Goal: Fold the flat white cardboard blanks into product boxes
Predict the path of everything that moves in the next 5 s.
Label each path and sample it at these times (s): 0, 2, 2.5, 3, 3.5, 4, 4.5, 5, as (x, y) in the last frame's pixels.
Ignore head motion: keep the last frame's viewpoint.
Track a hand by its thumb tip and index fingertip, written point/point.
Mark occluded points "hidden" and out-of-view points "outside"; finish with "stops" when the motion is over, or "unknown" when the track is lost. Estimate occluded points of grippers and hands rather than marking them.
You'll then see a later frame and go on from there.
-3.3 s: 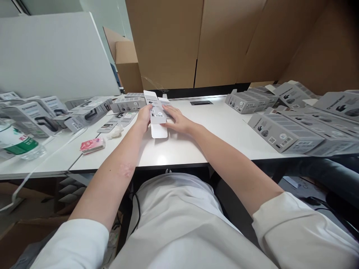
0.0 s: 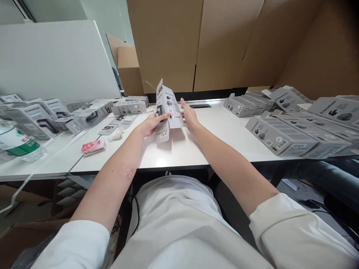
white and gray printed cardboard box blank: (168, 110) (171, 121) (170, 120) (170, 119) stops
left hand: (174, 114)/(167, 115) (178, 132)/(173, 124) (177, 130)/(173, 123) (177, 129)/(172, 122) (177, 129)/(172, 121) stops
right hand: (179, 97)/(176, 105) (175, 106)/(180, 108) (174, 104)/(177, 107) (172, 107)/(175, 108) (170, 107)/(175, 106) (171, 103)/(174, 105) (171, 108)/(174, 108) (171, 107)/(174, 107)

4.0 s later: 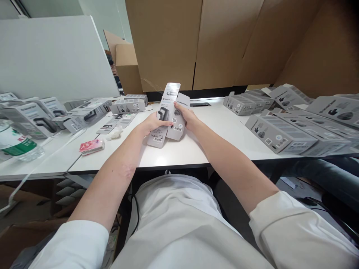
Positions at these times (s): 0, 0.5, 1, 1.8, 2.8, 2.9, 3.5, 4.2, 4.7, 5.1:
white and gray printed cardboard box blank: (169, 116) (170, 116) (170, 115) (169, 115) (168, 112) (168, 113) (168, 111) (169, 111) (168, 110) (167, 106)
left hand: (175, 127)/(170, 118) (176, 126)/(170, 117) (176, 127)/(170, 117) (176, 124)/(170, 116) (174, 121)/(167, 112) (174, 121)/(167, 113) (173, 121)/(167, 112) (174, 124)/(169, 114) (173, 122)/(165, 112) (172, 114)/(162, 108)
right hand: (170, 102)/(173, 104) (171, 106)/(174, 106) (170, 105)/(173, 106) (170, 108)/(172, 107) (168, 108)/(170, 109) (168, 109)/(170, 109) (168, 109)/(170, 108) (167, 112)/(169, 108) (168, 108)/(170, 108) (176, 102)/(174, 104)

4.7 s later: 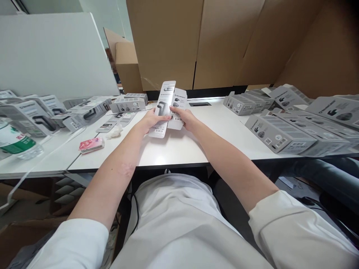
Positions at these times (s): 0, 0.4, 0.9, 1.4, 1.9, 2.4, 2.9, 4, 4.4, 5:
white and gray printed cardboard box blank: (168, 109) (167, 105) (166, 103) (163, 112) (165, 113) (163, 108) (165, 108) (168, 112) (172, 119) (171, 121)
left hand: (174, 121)/(165, 111) (172, 113)/(162, 107) (167, 102)/(168, 111) (163, 98)/(171, 109) (165, 110)/(167, 111) (161, 108)/(163, 107) unknown
right hand: (168, 107)/(170, 107) (177, 101)/(174, 103) (172, 93)/(169, 101) (167, 105)/(170, 99) (172, 104)/(171, 100) (162, 108)/(167, 114) (162, 112)/(168, 114) (169, 102)/(174, 109) (174, 107)/(178, 107) (173, 110)/(176, 110)

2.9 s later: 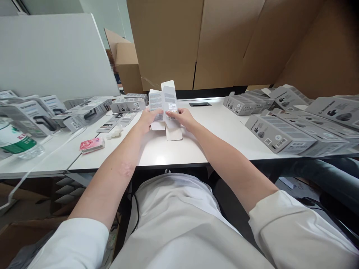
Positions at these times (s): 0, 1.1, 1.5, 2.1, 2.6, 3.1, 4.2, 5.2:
white and gray printed cardboard box blank: (165, 108) (168, 112) (172, 119) (172, 121) (172, 121) (167, 114) (158, 109) (158, 101)
right hand: (163, 112)/(168, 114) (169, 102)/(174, 109) (174, 107)/(178, 107) (173, 110)/(176, 110) (172, 112)/(175, 112) (171, 105)/(176, 114) (159, 110)/(165, 119) (165, 103)/(164, 102)

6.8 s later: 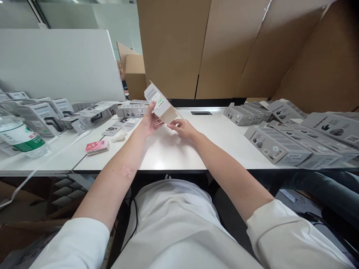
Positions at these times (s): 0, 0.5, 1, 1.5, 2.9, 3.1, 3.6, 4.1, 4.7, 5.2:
white and gray printed cardboard box blank: (160, 105) (167, 112) (170, 115) (172, 112) (173, 110) (172, 110) stops
left hand: (156, 100)/(161, 108) (162, 106)/(167, 115) (161, 107)/(170, 118) (160, 107)/(169, 116) (167, 106)/(172, 117) (165, 105)/(171, 116) (160, 103)/(168, 115) (164, 103)/(169, 118) (166, 104)/(171, 118) (163, 101)/(170, 114)
right hand: (165, 126)/(169, 129) (167, 127)/(171, 130) (166, 125)/(173, 129) (168, 119)/(173, 132) (167, 114)/(168, 120) (167, 115)/(170, 127) (174, 111)/(173, 128) (173, 110)/(170, 121) (174, 113)/(171, 121) (169, 114)/(171, 133)

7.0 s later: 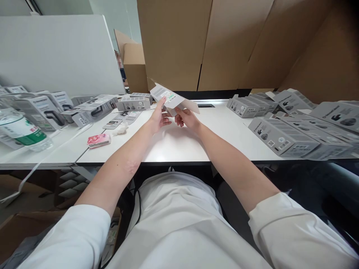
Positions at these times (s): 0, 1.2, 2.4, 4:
white and gray printed cardboard box blank: (171, 99) (169, 92) (158, 98) (164, 99)
left hand: (166, 94)/(171, 108) (164, 92)/(167, 96) (150, 88)/(159, 93) (162, 89)/(172, 100)

